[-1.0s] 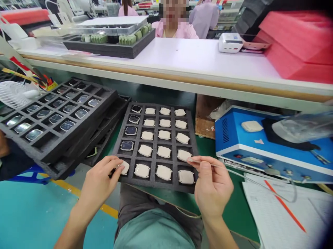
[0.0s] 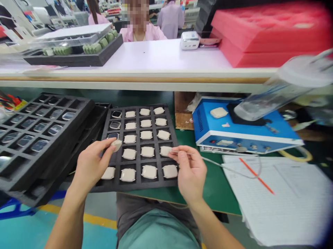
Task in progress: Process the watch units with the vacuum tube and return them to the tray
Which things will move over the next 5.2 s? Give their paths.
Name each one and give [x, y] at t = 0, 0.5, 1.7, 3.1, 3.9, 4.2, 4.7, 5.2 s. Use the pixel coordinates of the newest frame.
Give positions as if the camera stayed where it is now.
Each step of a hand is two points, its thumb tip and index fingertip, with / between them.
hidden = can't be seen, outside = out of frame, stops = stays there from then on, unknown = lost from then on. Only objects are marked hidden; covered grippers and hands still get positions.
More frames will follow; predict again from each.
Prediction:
cream smartwatch body: [116, 145] [162, 153] stops
clear vacuum tube: [239, 174] [233, 173] [229, 171] [235, 167] [235, 167] [235, 167] [235, 167] [233, 169]
left hand: [118, 146]/[119, 141] [163, 156]/[160, 149] [164, 157]/[161, 150] [163, 154]/[158, 147] [163, 154]/[158, 148] [163, 154]/[158, 148] [163, 154]/[158, 148] [163, 157]/[161, 150]

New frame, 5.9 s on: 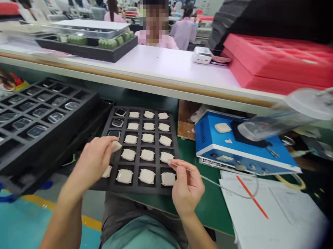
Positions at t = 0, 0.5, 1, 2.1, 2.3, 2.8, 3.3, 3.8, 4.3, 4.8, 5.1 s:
cream smartwatch body: [114, 134] [118, 136] [150, 150] [166, 163] [166, 162] [164, 159] [163, 158] [164, 158] [164, 158] [166, 160] [167, 161]
clear vacuum tube: [233, 193] [242, 195] [244, 193] [233, 187] [233, 186] [236, 183] [244, 184] [244, 184] [243, 185] stops
left hand: [121, 145]/[124, 143] [114, 141]/[119, 137] [145, 150]/[146, 142] [165, 163]/[165, 156] [165, 164]/[165, 156] [165, 162]/[163, 155] [165, 159]/[160, 153] [165, 160]/[160, 153] [165, 160]/[160, 152] [166, 163]/[164, 155] [166, 163]/[164, 155]
right hand: [184, 167]/[178, 165] [179, 167]/[175, 165] [184, 165]/[178, 162] [182, 166]/[178, 163] [182, 166]/[178, 162] [184, 163]/[178, 160] [186, 160]/[180, 157] [186, 161]/[180, 157] [184, 161]/[179, 157] [184, 163]/[179, 160] [183, 163]/[180, 160]

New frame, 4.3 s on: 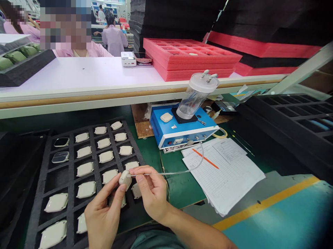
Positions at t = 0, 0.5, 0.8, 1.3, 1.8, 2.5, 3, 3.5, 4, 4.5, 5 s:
cream smartwatch body: [125, 179] [127, 181] [127, 181] [126, 180] [126, 180] [126, 180] [55, 190] [60, 183] stops
cream smartwatch body: [60, 157] [60, 157] [60, 157] [60, 157] [60, 157] [60, 157] [60, 157] [61, 166] [101, 179] [112, 186] [121, 183]
clear vacuum tube: [185, 172] [185, 175] [185, 174] [185, 172] [186, 172] [186, 172] [184, 184] [186, 183] [188, 182] [184, 180] [183, 179]
left hand: [124, 183]/[119, 175] [126, 185]/[123, 177] [125, 186]/[123, 177] [124, 184]/[120, 175] [125, 183]/[120, 176] [126, 183]/[121, 175] [50, 184]/[66, 180] [63, 173]/[71, 163] [92, 183]/[98, 173] [119, 186]/[111, 173] [124, 188]/[118, 182]
right hand: [139, 175]/[132, 175] [140, 177]/[133, 178] [139, 177]/[133, 178] [139, 175]/[132, 175] [139, 175]/[132, 176] [140, 175]/[132, 175] [140, 185]/[135, 184] [139, 185]/[136, 184] [141, 182]/[136, 182] [141, 181]/[135, 180] [141, 180]/[136, 178]

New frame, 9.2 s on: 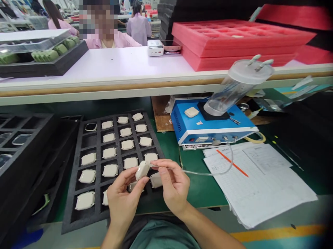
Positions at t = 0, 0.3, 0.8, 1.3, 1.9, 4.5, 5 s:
cream smartwatch body: [143, 170] [143, 170] [143, 169] [143, 169] [143, 168] [89, 141] [89, 141]
cream smartwatch body: [91, 127] [91, 127] [91, 127] [91, 127] [91, 127] [135, 171] [133, 164]
clear vacuum tube: [211, 174] [211, 174] [212, 171] [212, 171] [212, 171] [201, 184] [207, 179]
left hand: [145, 176]/[140, 169] [146, 177]/[140, 170] [145, 175]/[138, 167] [146, 174]/[137, 166] [145, 174]/[138, 166] [129, 175]/[136, 163] [139, 168]/[130, 156]
right hand: [161, 168]/[156, 166] [162, 167]/[156, 166] [162, 165]/[155, 164] [162, 165]/[155, 164] [162, 165]/[155, 164] [159, 179]/[156, 177] [160, 170]/[154, 168]

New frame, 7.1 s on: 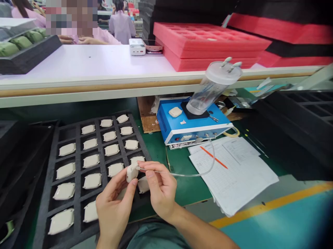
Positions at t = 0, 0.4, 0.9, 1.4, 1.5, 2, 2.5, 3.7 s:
cream smartwatch body: [132, 172] [133, 171] [133, 171] [133, 172] [133, 171] [133, 172] [134, 173] [62, 142]
clear vacuum tube: [195, 175] [199, 175] [200, 175] [200, 175] [200, 175] [199, 177] [198, 177] [199, 204]
left hand: [135, 179]/[130, 168] [137, 179]/[130, 168] [136, 180]/[130, 168] [138, 178]/[130, 168] [137, 178]/[130, 168] [137, 179]/[130, 169] [138, 181]/[132, 169] [60, 136]/[55, 132]
right hand: [150, 171]/[144, 169] [150, 170]/[143, 169] [150, 170]/[144, 168] [150, 170]/[143, 168] [150, 170]/[143, 168] [150, 171]/[143, 169] [150, 171]/[144, 169] [154, 216]/[149, 204]

